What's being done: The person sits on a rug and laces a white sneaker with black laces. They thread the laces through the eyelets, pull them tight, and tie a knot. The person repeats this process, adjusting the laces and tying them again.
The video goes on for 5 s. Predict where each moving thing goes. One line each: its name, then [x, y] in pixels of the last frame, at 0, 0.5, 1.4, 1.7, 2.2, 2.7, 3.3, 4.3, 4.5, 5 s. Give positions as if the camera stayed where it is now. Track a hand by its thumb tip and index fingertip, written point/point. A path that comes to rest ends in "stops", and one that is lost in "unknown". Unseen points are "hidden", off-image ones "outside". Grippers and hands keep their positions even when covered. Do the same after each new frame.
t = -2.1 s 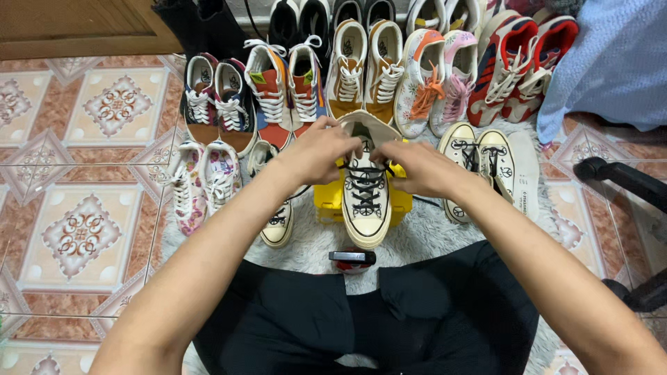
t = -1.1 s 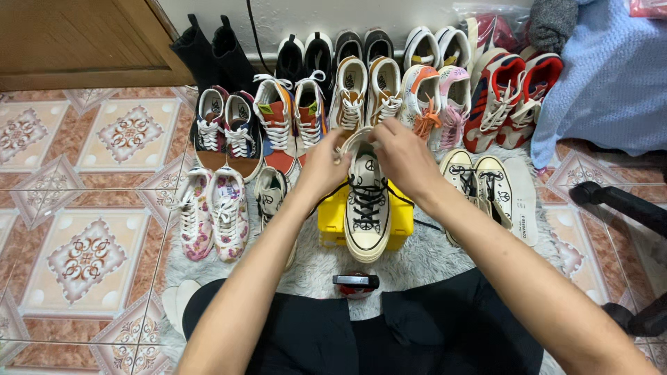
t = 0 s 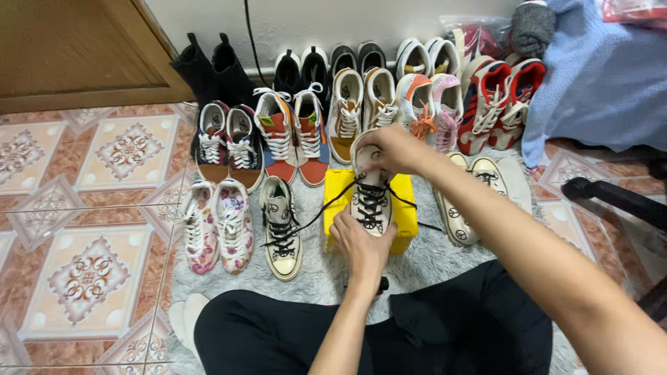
left hand: [393, 231]/[351, 207] [393, 231]/[350, 207] [393, 229]/[351, 208] [391, 230]/[350, 209] [392, 231]/[350, 210] [396, 228]/[352, 212] [395, 229]/[352, 212] [356, 209]/[357, 200] [357, 206]/[359, 200] [363, 196]/[365, 193]
right hand: [360, 165]/[356, 150] [383, 152]/[376, 151] [364, 155]/[366, 157] [364, 147]/[373, 155] [353, 133]/[373, 141] [346, 144]/[376, 154] [363, 143]/[361, 145] [393, 213]/[390, 204] [394, 205]/[389, 198] [385, 195]/[380, 191]

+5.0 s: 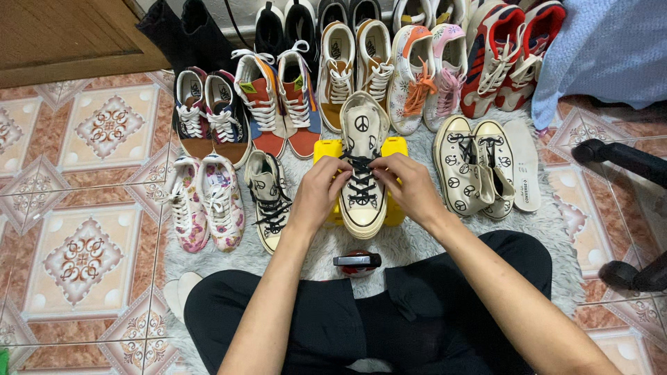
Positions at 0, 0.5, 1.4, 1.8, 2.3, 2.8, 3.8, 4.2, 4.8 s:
left hand: [350, 172]/[353, 169] [354, 167]/[354, 165] [353, 173]/[350, 173] [339, 174]/[342, 173] [351, 178]/[352, 175] [350, 177]/[352, 176] [350, 185]/[349, 184] [346, 181]/[339, 169] [353, 185]/[327, 155]
right hand: [376, 171]/[369, 166] [374, 168]/[372, 166] [373, 172]/[370, 171] [382, 172]/[377, 166] [373, 176]/[371, 173] [373, 176]/[371, 174] [373, 185]/[375, 186] [382, 180]/[372, 182] [393, 183]/[372, 185]

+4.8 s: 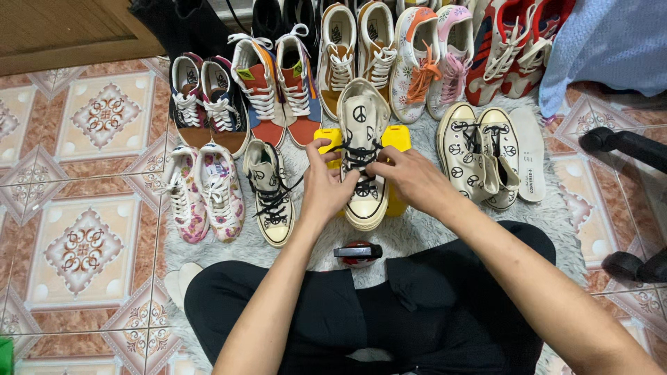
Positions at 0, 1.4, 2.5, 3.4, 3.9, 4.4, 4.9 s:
white peace-sign high-top sneaker: [364, 159] [362, 164] [361, 169] [360, 172] [361, 178] stops
black shoelace: [362, 165] [361, 173] [361, 174] [358, 177] [360, 176] [363, 186] [362, 191]
left hand: [355, 176]/[328, 145] [339, 164]/[344, 160] [335, 163]/[337, 149] [345, 173]/[337, 168] [324, 174]/[324, 179] [312, 276]/[320, 273] [360, 333]/[354, 319]
right hand: [396, 174]/[374, 176] [376, 169]/[374, 160] [381, 160]/[381, 154] [375, 168]/[381, 154] [396, 157]/[402, 163] [441, 224]/[433, 226] [411, 312]/[434, 324]

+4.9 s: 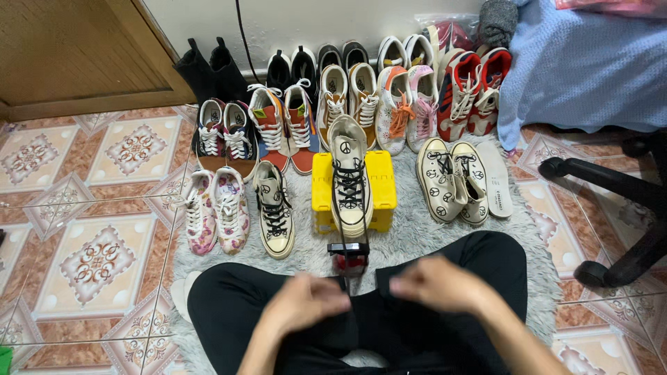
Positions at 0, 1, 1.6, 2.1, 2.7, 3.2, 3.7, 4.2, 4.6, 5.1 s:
left hand: [347, 304]/[343, 297] [356, 135]/[358, 141] [356, 69]/[359, 79] [355, 63]/[356, 72] [333, 253]/[344, 260] [359, 298]/[367, 298] [375, 294]/[381, 298] [387, 295]/[388, 303] [375, 305]/[384, 294] [329, 210]/[332, 209]
right hand: [392, 288]/[413, 300] [354, 138]/[352, 144] [351, 75]/[346, 78] [359, 77]/[353, 74] [394, 270]/[397, 269] [378, 262]/[384, 263] [392, 265]/[395, 265] [394, 261]/[394, 263] [384, 284]/[386, 281] [412, 307]/[417, 307]

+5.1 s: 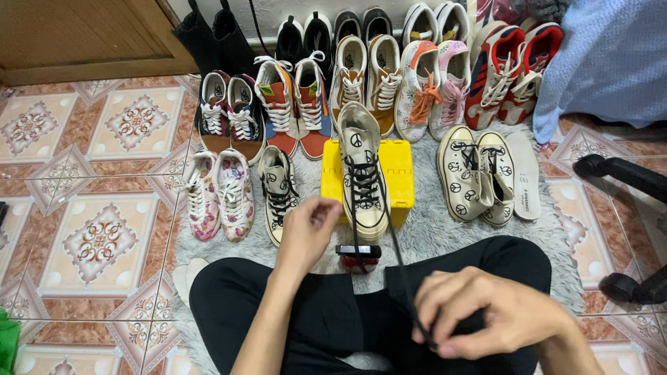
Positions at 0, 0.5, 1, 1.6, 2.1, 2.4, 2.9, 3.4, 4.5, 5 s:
black shoelace: [365, 184] [363, 179] [364, 180] [363, 180] [364, 180] [361, 177] [358, 178] [364, 179] [385, 200] [390, 214]
left hand: [339, 210]/[342, 208] [339, 175]/[334, 161] [354, 169]/[338, 160] [346, 171]/[341, 164] [350, 160]/[346, 161] [341, 155]/[341, 152] [351, 142]/[344, 142] [358, 181]/[361, 182] [409, 202]/[400, 185] [421, 243]/[405, 212]
right hand: [433, 357]/[438, 352] [406, 218]/[406, 214] [387, 184]/[387, 178] [387, 178]/[385, 172] [383, 170]/[381, 166] [354, 168]/[361, 161] [363, 171]/[367, 174] [382, 169]/[387, 171] [401, 198]/[390, 184] [433, 223]/[420, 216]

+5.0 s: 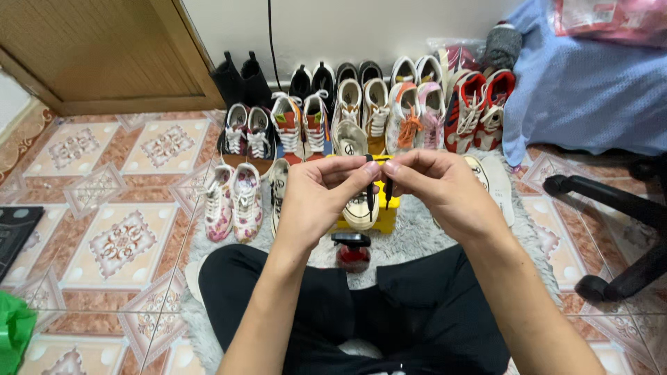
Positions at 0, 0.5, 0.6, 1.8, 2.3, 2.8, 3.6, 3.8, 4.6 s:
black shoelace: [370, 185] [354, 181] [354, 181] [356, 176] [355, 175] [354, 175] [354, 177] [354, 172] [351, 177]
left hand: [378, 168]/[372, 158] [348, 284]/[339, 290] [340, 253]/[338, 259] [353, 179]/[342, 168] [350, 176]/[341, 169] [347, 155]/[356, 140] [348, 172]/[352, 171] [346, 164]/[352, 168] [341, 166]/[348, 159]
right hand: [391, 167]/[383, 166] [385, 251]/[386, 260] [384, 227]/[382, 231] [370, 178]/[365, 180] [367, 177]/[361, 178] [368, 145]/[377, 134] [366, 185]/[370, 188] [387, 158]/[384, 164] [350, 170]/[348, 170]

